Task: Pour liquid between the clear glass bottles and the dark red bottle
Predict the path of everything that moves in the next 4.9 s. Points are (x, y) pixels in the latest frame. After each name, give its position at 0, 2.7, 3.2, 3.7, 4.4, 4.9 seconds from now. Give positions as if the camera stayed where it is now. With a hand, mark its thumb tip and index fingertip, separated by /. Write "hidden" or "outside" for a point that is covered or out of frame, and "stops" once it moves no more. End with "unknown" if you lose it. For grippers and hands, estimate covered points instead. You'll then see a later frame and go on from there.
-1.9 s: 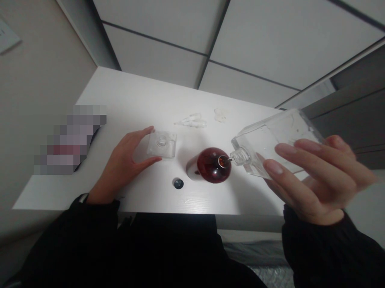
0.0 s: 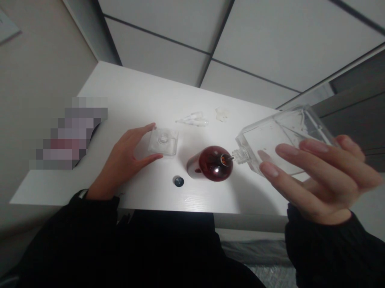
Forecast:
clear square glass bottle: (283, 141) (281, 152) (281, 151) (282, 149) (261, 148) (248, 180)
right hand: (272, 158)/(246, 171) (272, 149)/(230, 188) unknown

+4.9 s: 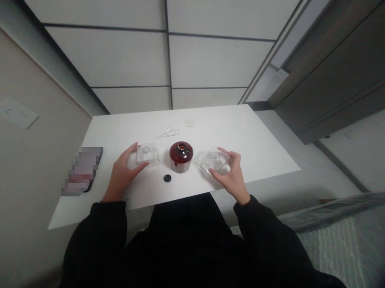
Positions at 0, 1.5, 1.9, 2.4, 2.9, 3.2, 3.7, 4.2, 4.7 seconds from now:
clear square glass bottle: (215, 161) (210, 140) (202, 136) (199, 135) (195, 136) (192, 137) (189, 136) (184, 138) (181, 137)
right hand: (208, 170)/(224, 156) (218, 147)/(214, 128) (216, 145)/(202, 131) (212, 143)/(194, 127) (212, 142)/(190, 129) (210, 142)/(186, 130) (209, 143)/(181, 133) (208, 142)/(176, 135) (205, 142)/(170, 139)

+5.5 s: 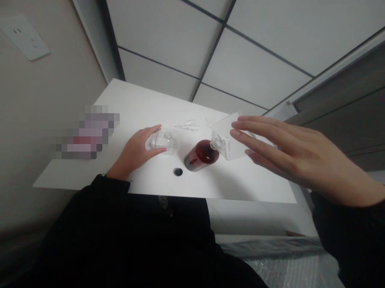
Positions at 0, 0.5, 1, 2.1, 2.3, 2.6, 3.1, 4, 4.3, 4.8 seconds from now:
clear square glass bottle: (231, 137) (227, 138) (224, 139) (214, 143) (218, 141) (227, 139) (235, 147) (197, 135) stops
left hand: (164, 148)/(161, 128) (165, 149)/(161, 127) (165, 148)/(161, 127) (166, 149)/(161, 127) (166, 149)/(161, 127) (166, 149)/(162, 127) (165, 149)/(161, 128) (172, 140)/(170, 122) (175, 144)/(169, 118) (174, 141)/(168, 116)
right hand: (251, 150)/(228, 135) (251, 150)/(223, 134) (251, 151)/(223, 132) (244, 149)/(211, 135) (250, 147)/(215, 132) (252, 148)/(229, 125) (238, 158)/(243, 135) (194, 148)/(197, 134) (204, 147)/(204, 129) (216, 136)/(214, 143)

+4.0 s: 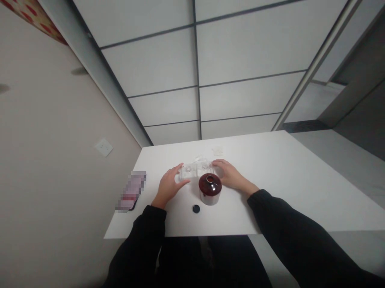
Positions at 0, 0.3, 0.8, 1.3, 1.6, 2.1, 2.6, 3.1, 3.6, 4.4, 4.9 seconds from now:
dark red bottle: (210, 188) (210, 188) (210, 188) (210, 188) (210, 188) (210, 188) (210, 188) (211, 187) (221, 171) (229, 159) (235, 154)
left hand: (188, 178)/(183, 164) (190, 182)/(181, 161) (186, 180)/(178, 162) (172, 169)/(168, 160) (160, 159)/(164, 166) (163, 141)/(163, 156) (177, 157)/(183, 159) (197, 169)/(197, 159) (204, 178)/(203, 166) (209, 177)/(200, 167) (203, 178)/(200, 168)
right hand: (210, 180)/(208, 166) (217, 177)/(211, 161) (222, 164)/(225, 171) (228, 159)/(230, 168) (231, 155)/(231, 163) (230, 153)/(224, 162) unknown

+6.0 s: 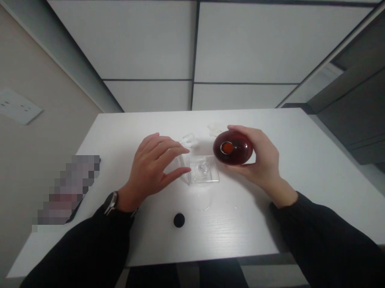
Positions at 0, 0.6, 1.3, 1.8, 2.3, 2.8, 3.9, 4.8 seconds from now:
left hand: (191, 169)/(187, 154) (183, 160)/(182, 151) (183, 159)/(182, 152) (183, 158)/(181, 151) (183, 158)/(182, 151) (182, 157)/(181, 151) (170, 148)/(176, 140) (153, 144)/(154, 147)
right hand: (220, 158)/(229, 127) (220, 157)/(224, 133) (223, 156)/(221, 137) (223, 158)/(218, 140) stops

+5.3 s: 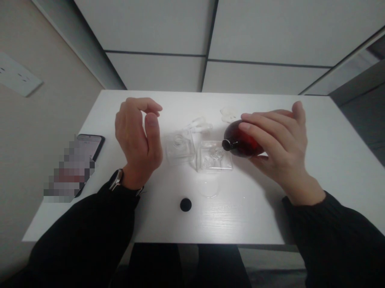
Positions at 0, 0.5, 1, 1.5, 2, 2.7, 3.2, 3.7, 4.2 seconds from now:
left hand: (152, 117)/(161, 117) (157, 118)/(166, 114) (158, 117)/(168, 114) (159, 119)/(170, 115) (160, 121)/(170, 114) (161, 121)/(170, 114) (159, 121)/(167, 116) stops

